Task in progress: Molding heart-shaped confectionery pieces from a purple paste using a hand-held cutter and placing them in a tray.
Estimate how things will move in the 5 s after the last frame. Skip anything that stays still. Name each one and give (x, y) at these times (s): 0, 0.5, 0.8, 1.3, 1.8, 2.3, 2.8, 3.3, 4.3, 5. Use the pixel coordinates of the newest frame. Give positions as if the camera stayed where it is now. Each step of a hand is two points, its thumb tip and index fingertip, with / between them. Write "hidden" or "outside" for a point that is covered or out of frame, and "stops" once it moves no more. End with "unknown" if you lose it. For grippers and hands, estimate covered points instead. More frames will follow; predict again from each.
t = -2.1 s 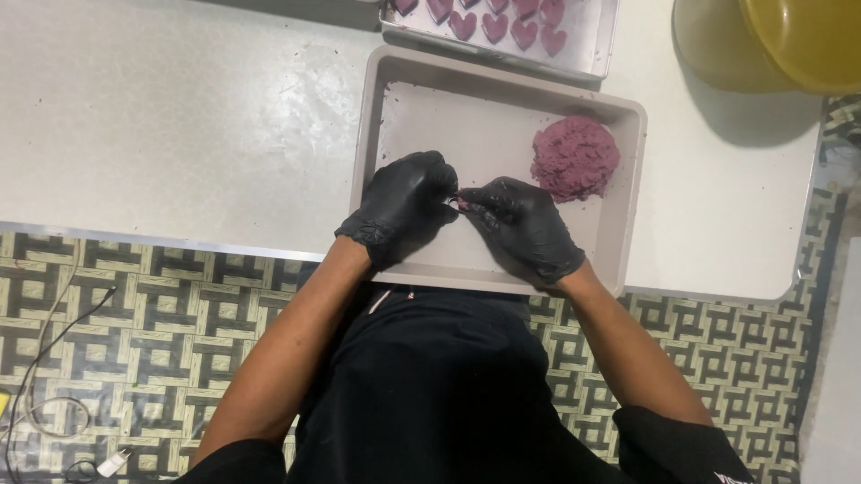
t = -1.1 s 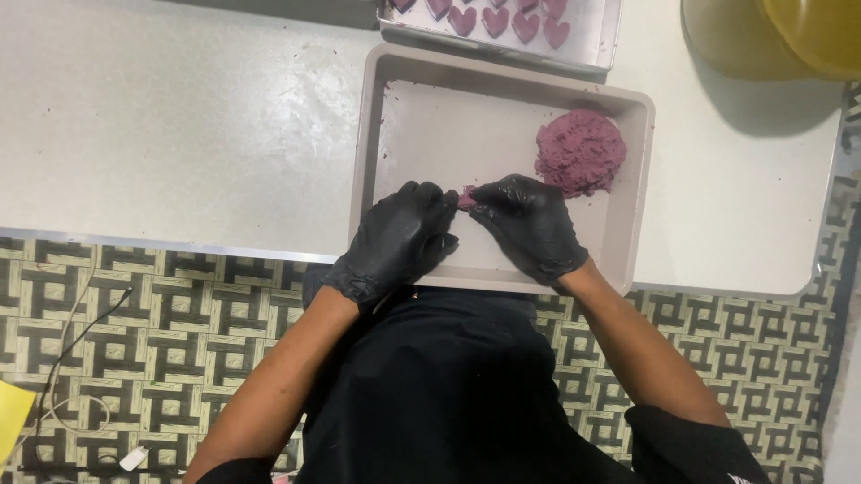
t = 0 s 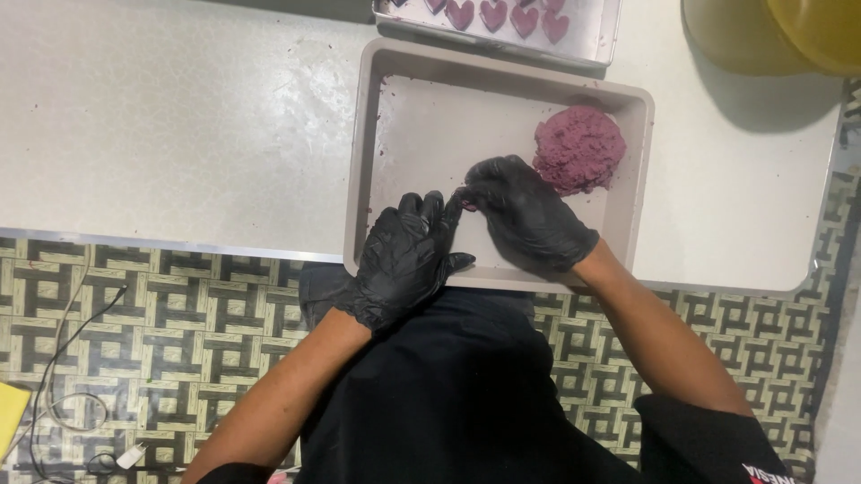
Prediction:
left hand: (475, 257)/(461, 201) (459, 254)/(453, 198) (460, 251)/(447, 197) (444, 233)/(456, 203) (447, 199)/(452, 194) (465, 196)/(460, 195) (466, 210)/(455, 201) stops
right hand: (469, 201)/(464, 192) (461, 202)/(466, 186) (462, 194)/(458, 186) (456, 194)/(462, 199) (458, 227)/(452, 219) (466, 209)/(461, 198) (558, 170)/(569, 162) (505, 202)/(505, 193) (480, 192)/(482, 181) (463, 207)/(470, 188)

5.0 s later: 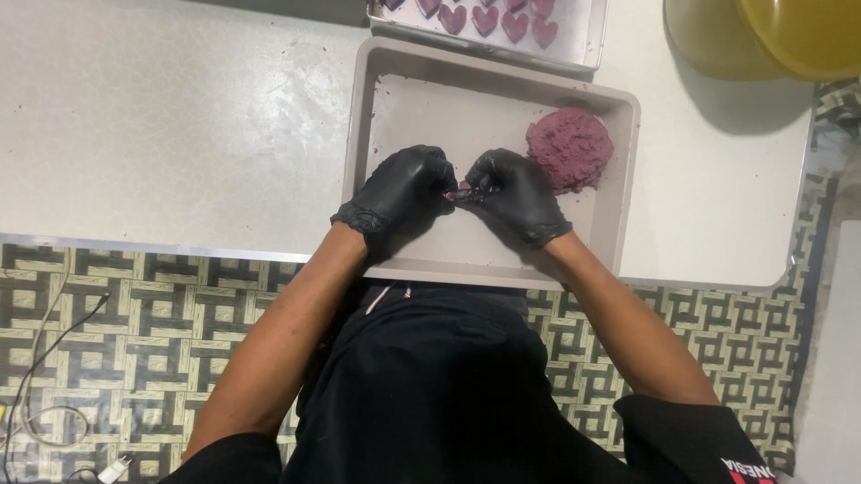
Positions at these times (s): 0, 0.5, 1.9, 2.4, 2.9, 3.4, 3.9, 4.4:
left hand: (454, 211)/(460, 205) (450, 203)/(452, 203) (451, 205)/(449, 206) (468, 265)/(453, 193) (459, 251)/(434, 181) (453, 208)/(455, 200) (440, 206)/(432, 213) (442, 206)/(442, 207)
right hand: (457, 206)/(464, 186) (458, 197)/(464, 186) (470, 193)/(467, 173) (471, 219)/(460, 179) (466, 230)/(450, 192) (465, 214)/(466, 171) (484, 204)/(484, 195) (474, 214)/(470, 157)

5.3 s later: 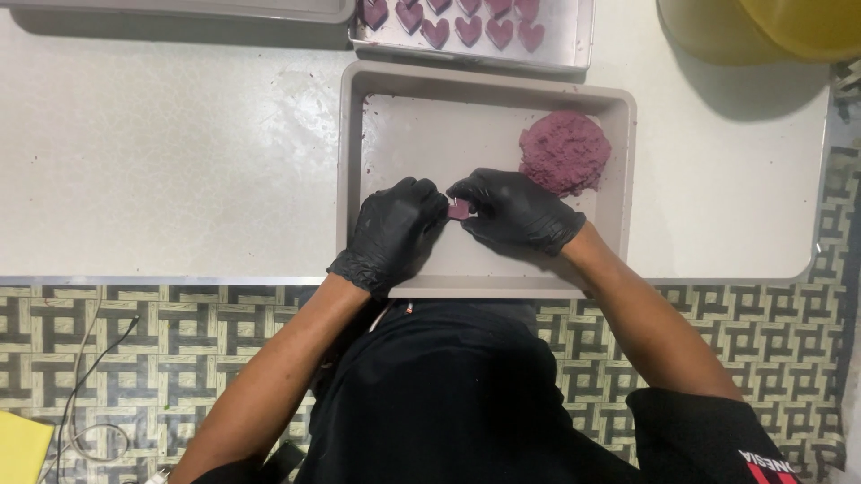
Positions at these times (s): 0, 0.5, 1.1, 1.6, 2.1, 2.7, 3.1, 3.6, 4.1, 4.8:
heart-shaped metal cutter: (457, 210) (458, 211) (460, 214) (436, 174) (418, 168) (418, 169) (417, 169) (419, 169) (418, 165) (425, 168)
purple paste heart piece: (459, 210) (459, 211) (461, 214) (454, 215) (448, 217) (445, 219) (443, 224) (446, 226) (578, 8) outside
left hand: (436, 218)/(434, 222) (436, 221)/(433, 224) (438, 226)/(434, 224) (432, 181)/(429, 170) (417, 166)/(413, 163) (414, 168)/(411, 165) (415, 170)/(410, 165) (415, 167)/(411, 164) (410, 171)/(411, 157) (413, 176)/(415, 165)
right hand: (464, 225)/(455, 208) (465, 224)/(452, 207) (468, 228)/(453, 207) (474, 205)/(460, 140) (446, 234)/(445, 171) (444, 225)/(441, 183) (443, 223)/(441, 176) (453, 226)/(445, 185) outside outside

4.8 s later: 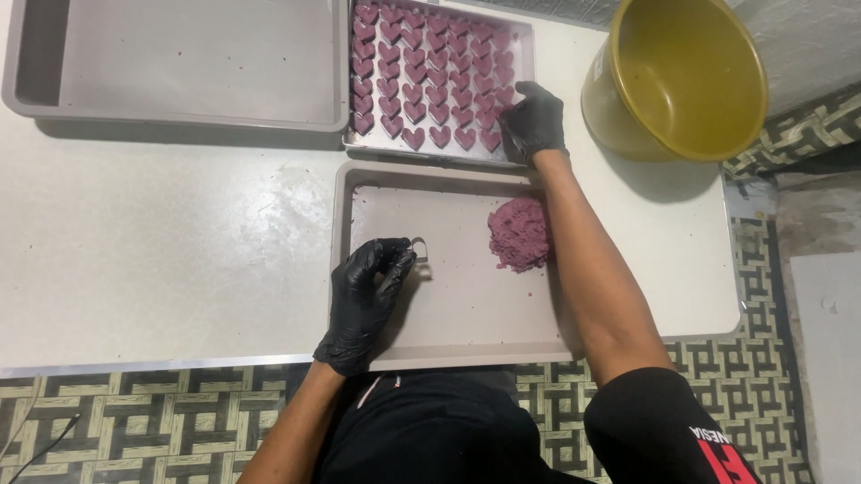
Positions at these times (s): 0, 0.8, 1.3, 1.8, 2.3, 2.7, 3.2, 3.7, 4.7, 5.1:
heart-shaped metal cutter: (417, 250) (417, 252) (420, 257) (419, 258) (421, 282) (432, 280) (433, 278) (432, 278) (433, 286) (433, 287)
left hand: (406, 256)/(408, 248) (408, 258)/(408, 239) (413, 261)/(412, 244) (412, 262)/(412, 247) (426, 280)/(423, 283) (432, 297)/(432, 277) (430, 298)/(431, 279) (430, 295)/(430, 278) (428, 303)/(425, 293) (428, 302)/(422, 303)
right hand: (508, 113)/(515, 87) (540, 112)/(534, 85) (537, 112)/(515, 103) (533, 112)/(510, 79) (545, 182)/(552, 170) (538, 265)/(549, 245) (521, 265)/(535, 252) (519, 270)/(538, 262) (445, 295)/(440, 269) (439, 292)/(434, 269)

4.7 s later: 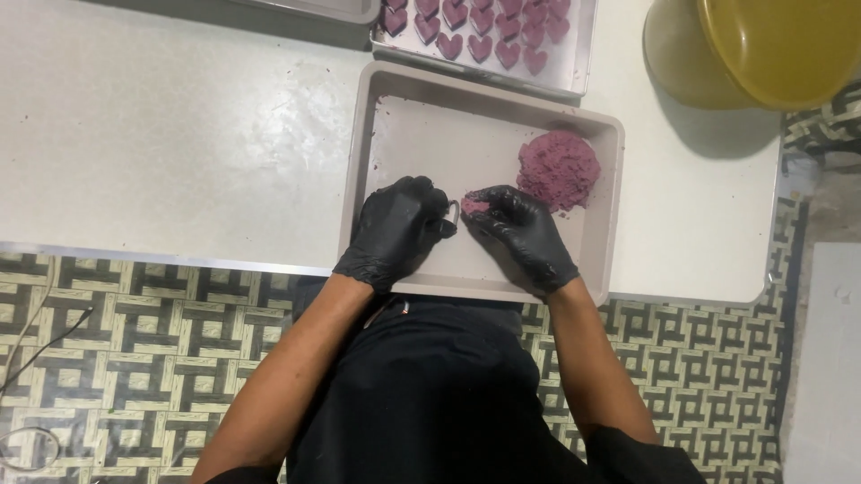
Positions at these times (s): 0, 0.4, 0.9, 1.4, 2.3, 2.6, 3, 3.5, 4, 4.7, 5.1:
small lump of purple paste: (475, 206) (461, 211) (451, 209) (451, 208) (448, 213) stops
left hand: (441, 230)/(440, 219) (441, 229)/(435, 229) (439, 224)/(437, 234) (439, 224)/(437, 234) (441, 235)/(432, 230) (442, 234)/(433, 227) (446, 250)/(443, 211) (444, 242)/(441, 218) (445, 232)/(441, 225) stops
right hand: (462, 219)/(461, 191) (456, 217)/(454, 191) (454, 213)/(444, 197) (458, 209)/(450, 196) (463, 214)/(448, 201) (470, 231)/(461, 225) (470, 222)/(469, 196) (460, 222)/(455, 214) (461, 221)/(456, 218) (474, 208)/(465, 210) (449, 214)/(442, 208)

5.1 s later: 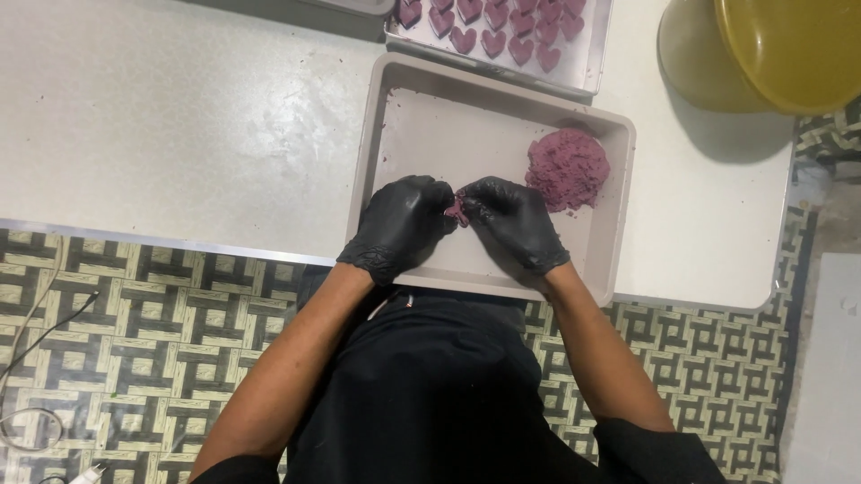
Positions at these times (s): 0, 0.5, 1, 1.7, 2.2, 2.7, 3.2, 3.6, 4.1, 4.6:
left hand: (455, 226)/(447, 215) (455, 230)/(445, 218) (441, 232)/(438, 231) (438, 249)/(447, 217) (458, 263)/(450, 208) (460, 261)/(453, 206) (475, 261)/(470, 202) (460, 258)/(461, 207) (454, 260)/(444, 212) (455, 265)/(445, 215)
right hand: (459, 207)/(452, 201) (477, 200)/(468, 199) (467, 219)/(461, 208) (470, 203)/(471, 188) (457, 207)/(450, 196) (558, 172)/(553, 158) (485, 209)/(480, 193) (474, 207)/(470, 203) (455, 215)/(451, 204) (446, 212)/(440, 198)

